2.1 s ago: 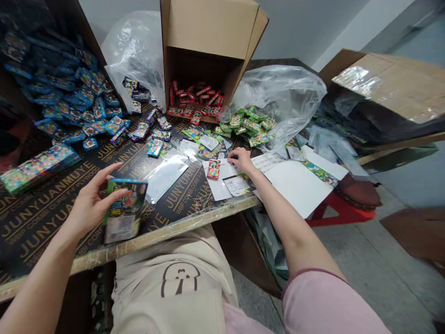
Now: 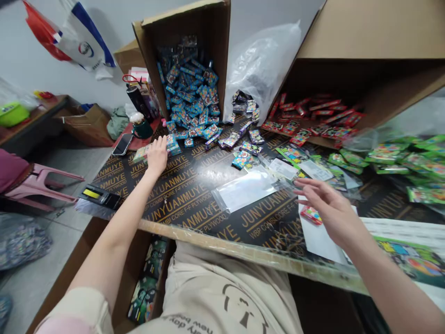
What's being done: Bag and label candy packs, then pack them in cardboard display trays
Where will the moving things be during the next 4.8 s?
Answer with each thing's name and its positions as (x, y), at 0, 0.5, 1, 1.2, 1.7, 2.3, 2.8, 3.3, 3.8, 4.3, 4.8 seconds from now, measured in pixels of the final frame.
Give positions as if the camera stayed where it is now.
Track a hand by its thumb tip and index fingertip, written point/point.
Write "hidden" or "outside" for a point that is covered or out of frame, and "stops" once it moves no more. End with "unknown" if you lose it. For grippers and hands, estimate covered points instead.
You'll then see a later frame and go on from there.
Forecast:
white barcode label sheet: (322, 238) (322, 238) (341, 229) (402, 171) (242, 203) (244, 197) (252, 223) (261, 248) (274, 247) (273, 225) (270, 231)
small red candy pack: (311, 215) (311, 215) (311, 215) (311, 215) (311, 215) (311, 215) (311, 215) (311, 215) (311, 215) (314, 206) (275, 220)
right hand: (303, 186)/(296, 182) (372, 217)/(370, 213) (351, 205)/(362, 207) (409, 190)/(407, 191) (264, 230)/(272, 202) (253, 226)/(249, 210) (266, 220)/(263, 224) (276, 222)/(277, 229) (292, 217)/(287, 220) (312, 216)/(317, 199) (278, 218)/(278, 207)

